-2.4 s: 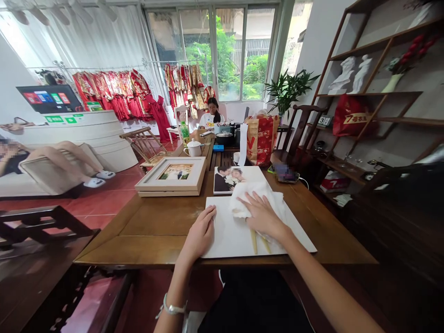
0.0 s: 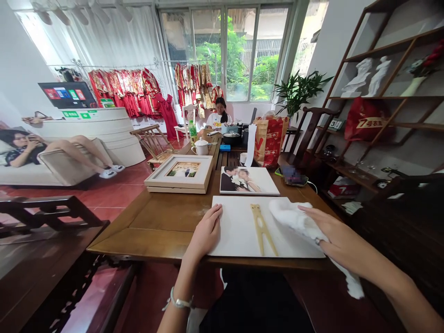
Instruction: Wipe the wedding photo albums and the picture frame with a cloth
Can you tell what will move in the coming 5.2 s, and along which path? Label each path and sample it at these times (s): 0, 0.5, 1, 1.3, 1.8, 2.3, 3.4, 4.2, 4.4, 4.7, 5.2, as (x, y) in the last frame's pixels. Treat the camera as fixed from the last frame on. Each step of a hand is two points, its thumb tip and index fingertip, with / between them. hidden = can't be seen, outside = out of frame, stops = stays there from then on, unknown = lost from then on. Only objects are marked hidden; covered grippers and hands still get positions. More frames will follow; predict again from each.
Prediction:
white cloth: (304, 227) (285, 204) (289, 203) (291, 202) (306, 250) (281, 198) (260, 206) (259, 207) (253, 219) (256, 256) (248, 243)
right hand: (316, 241)/(288, 216) (292, 224)/(266, 202) unknown

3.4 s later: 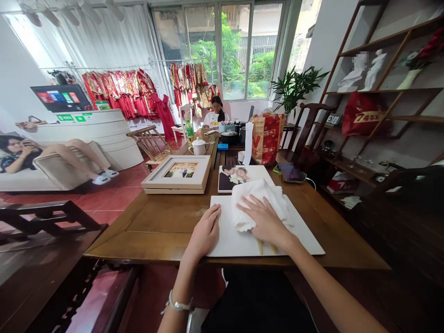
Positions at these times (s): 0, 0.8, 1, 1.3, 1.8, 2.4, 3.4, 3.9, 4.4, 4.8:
white cloth: (258, 204) (257, 206) (252, 218) (255, 256) (247, 243) (241, 202) (288, 212) (297, 226) (296, 241) (295, 217)
right hand: (259, 229)/(237, 206) (248, 223)/(234, 200) (247, 247)/(223, 221) (282, 299)/(231, 263) (244, 274)/(223, 238) (230, 210)/(222, 205) (289, 234)/(264, 208) (298, 237)/(275, 211) (301, 260)/(273, 229) (282, 214)/(277, 197)

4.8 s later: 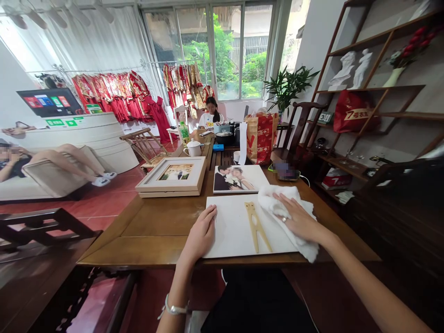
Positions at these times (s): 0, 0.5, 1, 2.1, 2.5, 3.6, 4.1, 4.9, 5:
white cloth: (289, 215) (287, 237) (278, 202) (256, 203) (264, 243) (255, 250) (245, 206) (242, 227) (242, 235)
right hand: (276, 213)/(271, 195) (289, 252)/(264, 224) (260, 204)/(259, 188) (250, 217)/(240, 200) (288, 276)/(246, 243) (276, 289)/(231, 253) (235, 220)/(226, 203) (233, 255)/(220, 225) (236, 264)/(219, 232)

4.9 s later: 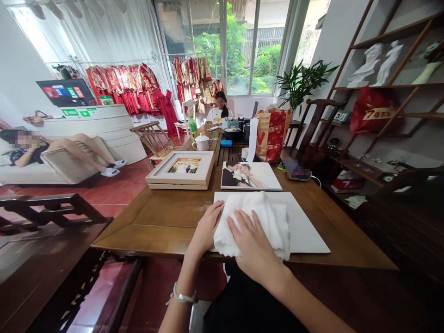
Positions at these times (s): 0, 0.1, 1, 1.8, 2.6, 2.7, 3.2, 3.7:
white cloth: (251, 224) (251, 232) (231, 203) (217, 240) (171, 223) (171, 220) (173, 212) (174, 211)
left hand: (223, 217)/(228, 205) (221, 216)/(227, 205) (217, 216)/(223, 216) (202, 270)/(193, 228) (178, 241)/(178, 231) (184, 237)/(179, 226) (192, 225)/(187, 213) (194, 224)/(188, 213)
right hand: (242, 251)/(228, 220) (245, 260)/(227, 227) (218, 207)/(212, 195) (234, 234)/(220, 232) (230, 265)/(227, 223) (233, 262)/(228, 224) (240, 262)/(230, 225) (241, 253)/(233, 224)

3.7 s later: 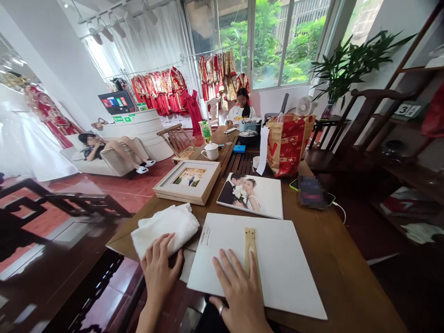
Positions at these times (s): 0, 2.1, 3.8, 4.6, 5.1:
dark wedding photo panel with white back: (251, 261) outside (293, 286) (233, 221) (244, 205)
white wedding couple photo panel: (252, 194) (251, 194) (259, 187) (258, 186) (248, 174)
left hand: (177, 249)/(174, 237) (240, 205)/(224, 192) (225, 195)/(224, 193) (222, 190)/(222, 190) (220, 177)/(220, 175)
right hand: (216, 291)/(212, 258) outside (294, 287)/(297, 270) (239, 233)/(252, 244) (252, 209)/(248, 209)

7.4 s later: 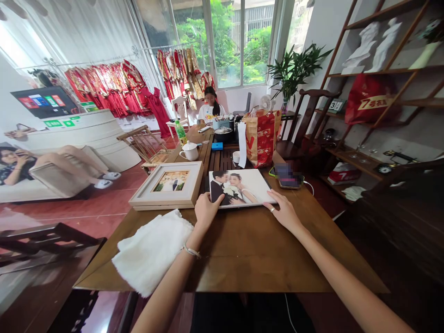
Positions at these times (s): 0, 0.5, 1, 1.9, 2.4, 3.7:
left hand: (224, 197)/(217, 198) (222, 196)/(217, 196) (220, 191)/(215, 190) (222, 192)/(214, 185) (144, 191)/(139, 194) unknown
right hand: (265, 203)/(265, 192) (266, 200)/(267, 191) (262, 199)/(266, 189) (264, 202)/(267, 188) (266, 203)/(269, 187) (267, 236)/(251, 212)

